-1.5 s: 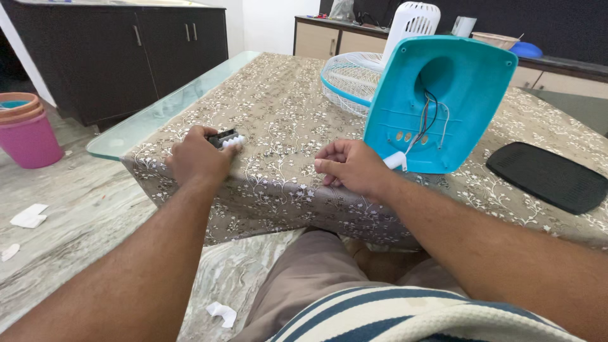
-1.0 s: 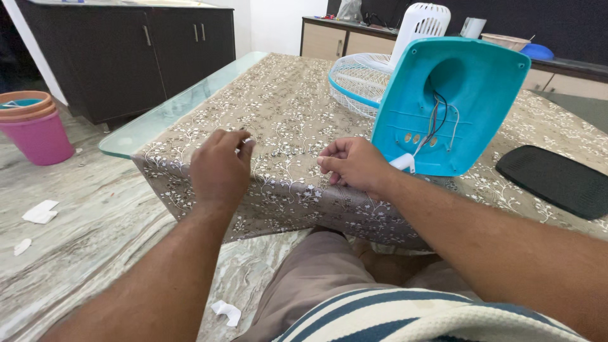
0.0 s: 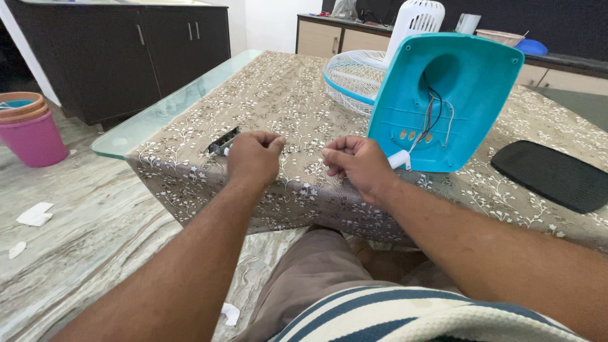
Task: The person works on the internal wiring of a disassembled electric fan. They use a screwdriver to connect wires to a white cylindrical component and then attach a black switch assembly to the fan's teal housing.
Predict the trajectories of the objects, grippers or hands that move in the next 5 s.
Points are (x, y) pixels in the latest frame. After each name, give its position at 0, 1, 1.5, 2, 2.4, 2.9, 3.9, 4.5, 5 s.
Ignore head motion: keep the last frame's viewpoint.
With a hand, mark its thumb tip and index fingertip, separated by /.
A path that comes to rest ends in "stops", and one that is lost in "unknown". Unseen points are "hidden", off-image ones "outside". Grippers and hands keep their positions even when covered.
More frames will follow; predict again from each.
white cylindrical capacitor: (398, 160) (398, 160) (396, 158) (396, 139) (408, 108) (405, 122) (430, 84) (433, 92) (422, 93)
loose white wire: (450, 121) (450, 121) (450, 121) (450, 121) (450, 121) (451, 119) (453, 116) (437, 120) (425, 123)
left hand: (282, 141)/(283, 145) (376, 151)/(375, 149) (404, 165)/(394, 144) (398, 151)/(392, 134) (414, 117)/(406, 97) (398, 118)/(407, 127) (432, 93)/(424, 76) (437, 103)/(430, 84) (420, 102)/(418, 85)
right hand: (325, 153)/(325, 152) (438, 117)/(433, 123) (477, 118)/(474, 121) (492, 113)/(486, 116) (485, 129)/(475, 124) (454, 111)/(429, 118) (457, 123)/(452, 130) (411, 147)/(404, 149) (437, 151)/(436, 150)

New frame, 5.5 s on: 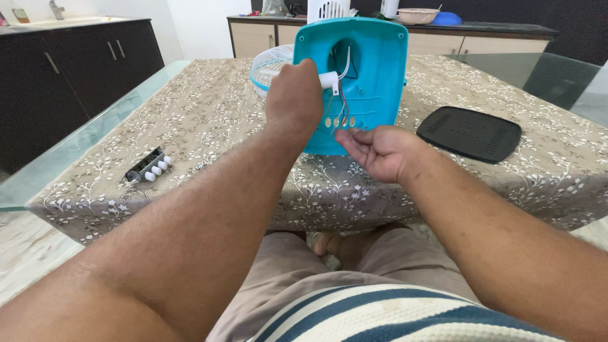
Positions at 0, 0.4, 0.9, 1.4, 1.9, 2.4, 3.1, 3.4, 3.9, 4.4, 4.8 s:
white cylindrical capacitor: (327, 81) (354, 80) (356, 78) (356, 79) (355, 78) (353, 79) (346, 83) (346, 85) (347, 86) (347, 85) (354, 82)
green screwdriver: (265, 154) (265, 154) (265, 154) (265, 154) (265, 154) (265, 154) (265, 154) (267, 154) (271, 155) (347, 162) (344, 161)
left hand: (310, 87)/(307, 81) (345, 85)/(341, 74) (351, 84)/(346, 70) (350, 86)/(346, 71) (350, 86)/(346, 70) (345, 89)/(341, 69) (334, 104)/(330, 76) (283, 137)/(271, 132) (274, 164)/(268, 157) (339, 168)/(338, 162) (340, 98)/(349, 72)
right hand: (357, 130)/(347, 131) (360, 121)/(356, 123) (372, 102)/(371, 97) (365, 98)/(367, 95) (362, 95)/(362, 91) (362, 92)/(361, 88) (360, 91)/(358, 87) (361, 92)/(356, 97) (361, 91)/(356, 98) (362, 91)/(359, 97) (364, 90)/(361, 95)

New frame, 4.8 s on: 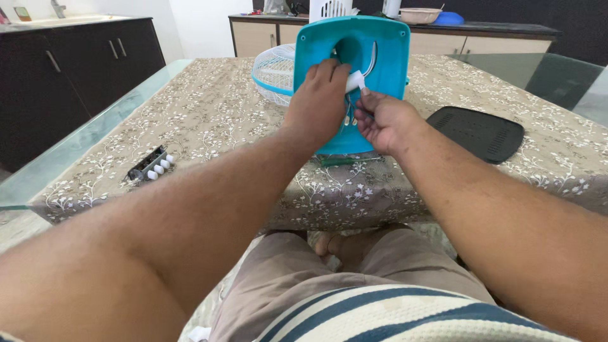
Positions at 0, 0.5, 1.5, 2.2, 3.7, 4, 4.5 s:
green screwdriver: (344, 161) (344, 161) (331, 165) (380, 127) (367, 113) (366, 110) (366, 108)
left hand: (340, 98)/(349, 71) (340, 93)/(363, 69) (342, 90)/(361, 67) (347, 91)/(365, 70) (352, 89)/(363, 68) (351, 90)/(364, 69) (347, 87)/(365, 68)
right hand: (364, 90)/(361, 95) (364, 91)/(359, 93) (336, 172)/(332, 161) (378, 123)/(375, 129) (360, 100)/(365, 104) (363, 107)/(357, 105) (366, 107)/(368, 105)

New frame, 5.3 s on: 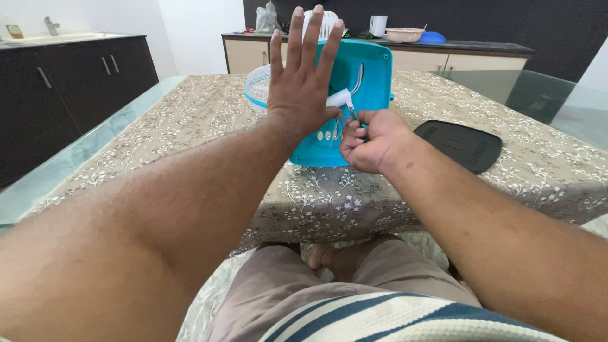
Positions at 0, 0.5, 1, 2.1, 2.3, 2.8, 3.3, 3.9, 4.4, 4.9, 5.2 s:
green screwdriver: (358, 123) (355, 128) (352, 124) (347, 134) (350, 127) (349, 132) (348, 123) (347, 140) stops
left hand: (338, 113)/(338, 26) (334, 100)/(332, 33) (336, 101)/(330, 35) (338, 102)/(328, 37) (340, 103)/(329, 37) (340, 100)/(328, 38) (339, 102)/(328, 38) (338, 105)/(329, 37) (343, 98)/(329, 36) stops
right hand: (357, 114)/(353, 119) (353, 117)/(351, 121) (347, 114)/(353, 119) (351, 123)/(343, 121) (353, 114)/(348, 125) (348, 122)/(342, 122) (348, 122)/(347, 119) (345, 123)/(340, 126) stops

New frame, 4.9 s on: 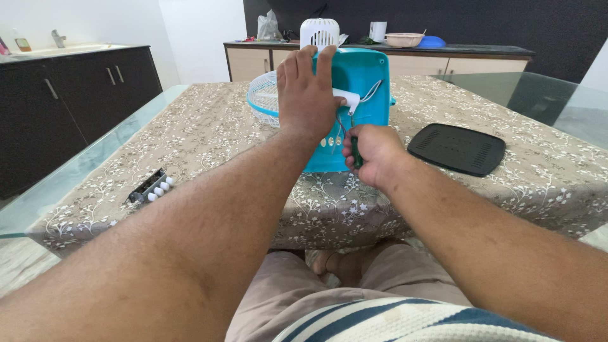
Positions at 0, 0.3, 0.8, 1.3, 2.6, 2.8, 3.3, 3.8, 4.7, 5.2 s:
black switch assembly with white buttons: (150, 187) (150, 187) (150, 187) (150, 187) (263, 166) (329, 172) (337, 169) (336, 165) (344, 165) (339, 167)
green screwdriver: (354, 145) (354, 145) (359, 141) (389, 168) (420, 177) stops
left hand: (344, 103)/(331, 45) (344, 104)/(331, 46) (341, 106)/(330, 46) (301, 117)/(282, 84) (274, 178)/(261, 157) (330, 187)/(328, 157) (331, 172)/(324, 155) (326, 176)/(324, 156) (340, 168)/(338, 156) (342, 175)/(317, 155)
right hand: (352, 131)/(347, 136) (349, 131)/(347, 135) (351, 127)/(346, 129) (393, 175)/(398, 169) (347, 164)/(344, 161) (345, 169)/(339, 157) (349, 175)/(345, 157) (348, 180)/(345, 160) (358, 171)/(357, 157) (352, 168)/(350, 157)

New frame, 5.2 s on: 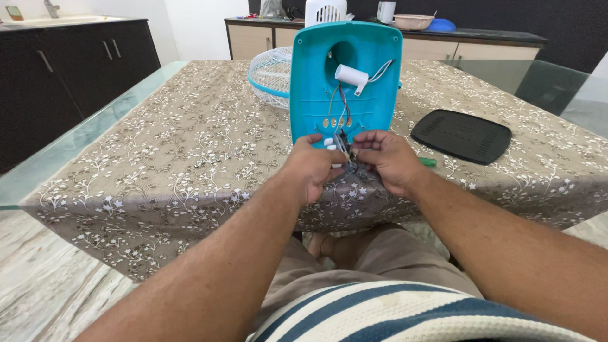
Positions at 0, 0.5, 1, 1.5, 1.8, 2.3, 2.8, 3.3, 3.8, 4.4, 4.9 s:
black switch assembly with white buttons: (342, 149) (341, 149) (322, 150) (333, 143) (329, 146) (330, 145) (330, 143) (320, 143) (317, 148) (323, 143) (327, 142)
left hand: (345, 158)/(320, 137) (339, 134)/(336, 137) (325, 143)/(329, 144) (331, 134)/(322, 124) (325, 136)/(317, 126) (329, 133)/(319, 128) (330, 133)/(324, 127) (336, 134)/(330, 134) (316, 127)/(322, 131) (308, 121)/(318, 130) (308, 115)/(321, 130)
right hand: (355, 152)/(354, 140) (348, 155)/(341, 145) (335, 124)/(334, 129) (360, 125)/(355, 136) (355, 133)/(355, 148) (356, 146)/(360, 151) (348, 120)/(341, 131) (348, 123)/(343, 124) (347, 124)/(343, 127) (341, 124)/(339, 124) (341, 122)/(340, 123)

